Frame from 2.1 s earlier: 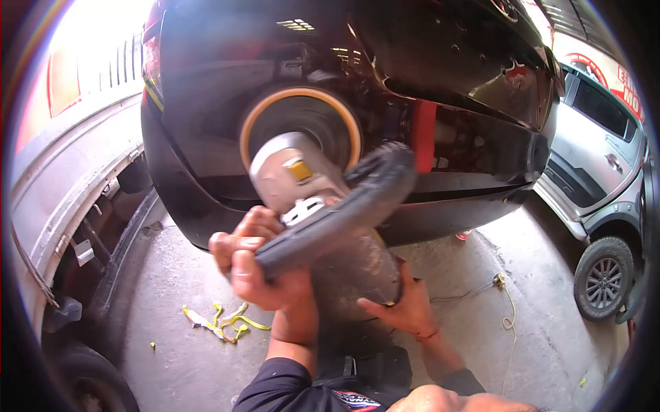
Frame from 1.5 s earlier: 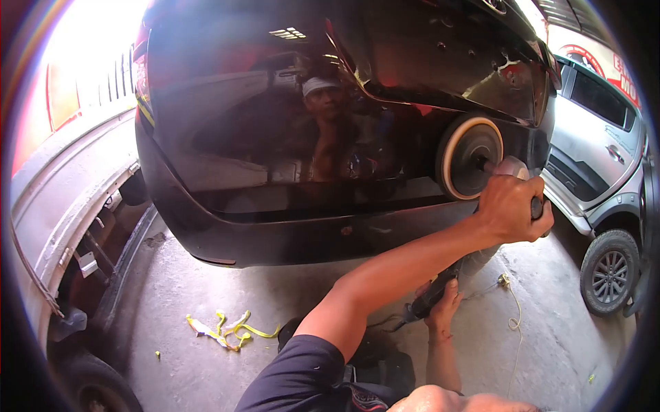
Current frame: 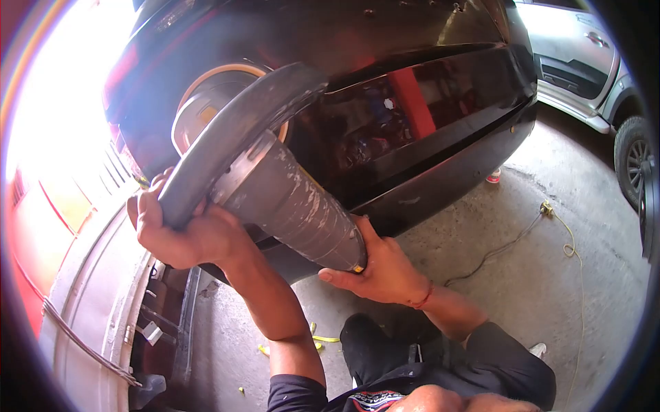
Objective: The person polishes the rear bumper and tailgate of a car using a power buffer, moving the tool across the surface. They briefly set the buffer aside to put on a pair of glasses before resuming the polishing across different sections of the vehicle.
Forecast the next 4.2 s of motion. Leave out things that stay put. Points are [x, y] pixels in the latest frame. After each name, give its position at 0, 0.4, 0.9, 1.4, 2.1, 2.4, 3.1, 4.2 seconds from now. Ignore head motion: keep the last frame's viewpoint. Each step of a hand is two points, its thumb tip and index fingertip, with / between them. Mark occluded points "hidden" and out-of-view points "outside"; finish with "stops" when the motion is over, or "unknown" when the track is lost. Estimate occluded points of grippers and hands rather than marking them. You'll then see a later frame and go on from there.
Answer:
power buffer with orange-rimmed pad: [253, 165] [345, 138] [472, 105] [493, 106] [347, 252] [461, 182] [443, 200] [419, 199]
left hand: [144, 207]/[161, 192] [253, 138]/[277, 161] [525, 90]/[516, 95] [552, 107]/[539, 106] [362, 303]/[357, 300] [510, 214]/[506, 206] [480, 244]/[480, 234] [433, 263]/[426, 257]
right hand: [323, 276]/[347, 216] [382, 264]/[400, 214] [467, 224]/[464, 219] [495, 212]/[477, 221] [389, 321]/[394, 288] [450, 276]/[454, 251] [437, 286]/[439, 270] [411, 299]/[416, 272]

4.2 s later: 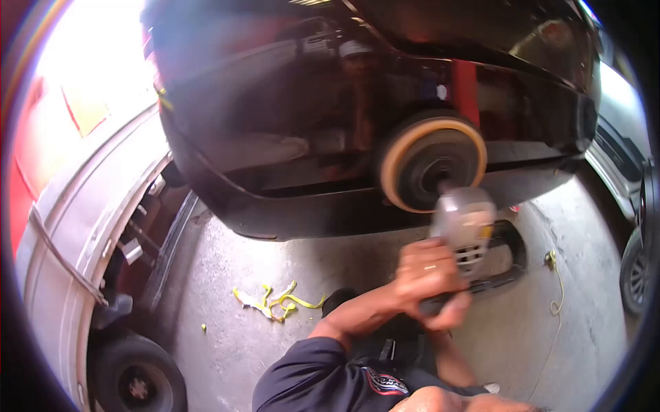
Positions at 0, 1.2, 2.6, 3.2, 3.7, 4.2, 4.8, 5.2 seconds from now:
power buffer with orange-rimmed pad: [459, 211] [231, 245] [306, 169] [500, 193] [572, 210] [546, 194] [397, 239] [524, 207]
left hand: [459, 294]/[456, 286] [191, 305]/[196, 294] [234, 217]/[241, 206] unknown
right hand: [406, 304]/[421, 278] [294, 305]/[302, 272] [364, 278]/[385, 240] unknown

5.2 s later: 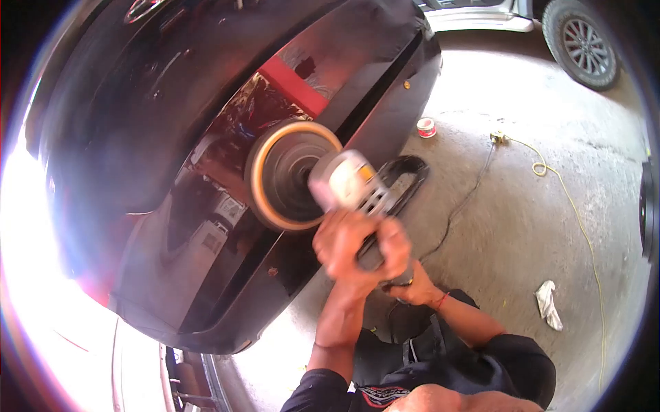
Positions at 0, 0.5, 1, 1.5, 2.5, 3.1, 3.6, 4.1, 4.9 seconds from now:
power buffer with orange-rimmed pad: [345, 191] [365, 175] [246, 342] [233, 308] [174, 340] [221, 247] [198, 302] [206, 324] [118, 298]
left hand: [387, 227]/[376, 228] [404, 207]/[393, 213] [238, 404]/[243, 391] [219, 376]/[217, 369] [159, 395]/[170, 390] [216, 316]/[213, 321] [189, 374]/[191, 378] [178, 390]/[185, 384] [65, 337]/[61, 328]
right hand: [385, 294]/[381, 265] [390, 284]/[388, 272] [324, 362]/[315, 334] [324, 350]/[322, 325] [278, 355]/[267, 321] [325, 330]/[326, 322] [308, 346]/[309, 338] [293, 364]/[288, 334] [192, 401]/[186, 386]

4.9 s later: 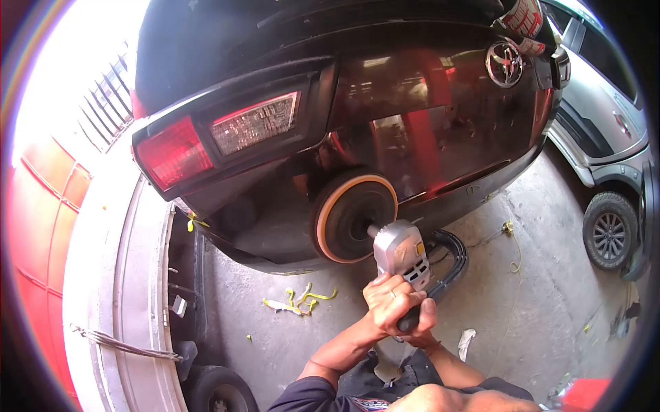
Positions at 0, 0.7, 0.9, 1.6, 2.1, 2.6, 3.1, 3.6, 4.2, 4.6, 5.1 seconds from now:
power buffer with orange-rimmed pad: [397, 247] [429, 203] [447, 189] [520, 147] [439, 192] [515, 153] [507, 165] [434, 206] [538, 157] [506, 193] [426, 221]
left hand: [423, 300]/[421, 294] [486, 219]/[479, 218] [500, 203]/[486, 204] [560, 159]/[557, 156] [492, 206]/[479, 216] [555, 163]/[550, 157] [550, 180]/[551, 172] [498, 215]/[487, 222] [574, 167]/[570, 168] [548, 193]/[546, 195] [486, 230]/[488, 233]
right hand: [389, 322]/[397, 311] [459, 282]/[453, 256] [473, 276]/[469, 246] [505, 244]/[503, 231] [465, 279]/[459, 251] [503, 242]/[505, 225] [488, 252]/[487, 240] [439, 298]/[433, 270] [517, 243]/[516, 233] [510, 284]/[510, 276] [431, 327]/[422, 308]

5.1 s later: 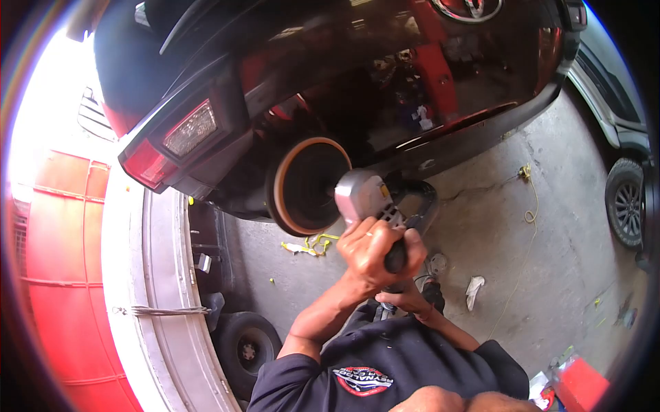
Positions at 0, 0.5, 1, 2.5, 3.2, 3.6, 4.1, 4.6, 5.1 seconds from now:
power buffer with orange-rimmed pad: [361, 201] [426, 178] [444, 196] [372, 198] [519, 106] [407, 150] [318, 212] [397, 176] [449, 153]
left hand: [399, 230]/[394, 238] [451, 222]/[447, 217] [446, 220]/[443, 216] [404, 232]/[397, 228] [561, 138]/[554, 137] [444, 197]/[436, 196] [320, 272]/[312, 269] [426, 215]/[415, 226] [485, 200]/[480, 206]
right hand: [378, 295]/[376, 275] [406, 260]/[413, 239] [466, 277]/[475, 250] [387, 279]/[389, 250] [475, 210]/[479, 200] [406, 250]/[413, 224] [359, 283]/[361, 258] [405, 268]/[412, 240] [439, 255]/[441, 235]

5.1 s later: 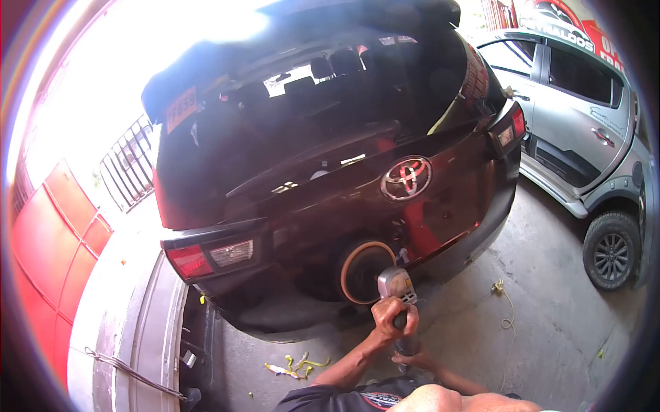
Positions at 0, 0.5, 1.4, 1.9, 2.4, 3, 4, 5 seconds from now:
power buffer with orange-rimmed pad: [392, 286] [321, 333] [316, 334] [384, 341] [434, 355] [421, 364] [402, 365] [387, 349]
left hand: [407, 309]/[402, 313] [333, 368]/[326, 369] [315, 363]/[312, 364] [376, 363]/[372, 363] [427, 378]/[420, 382] [418, 387]/[412, 392] [411, 388]/[405, 393] [403, 378]/[396, 383]

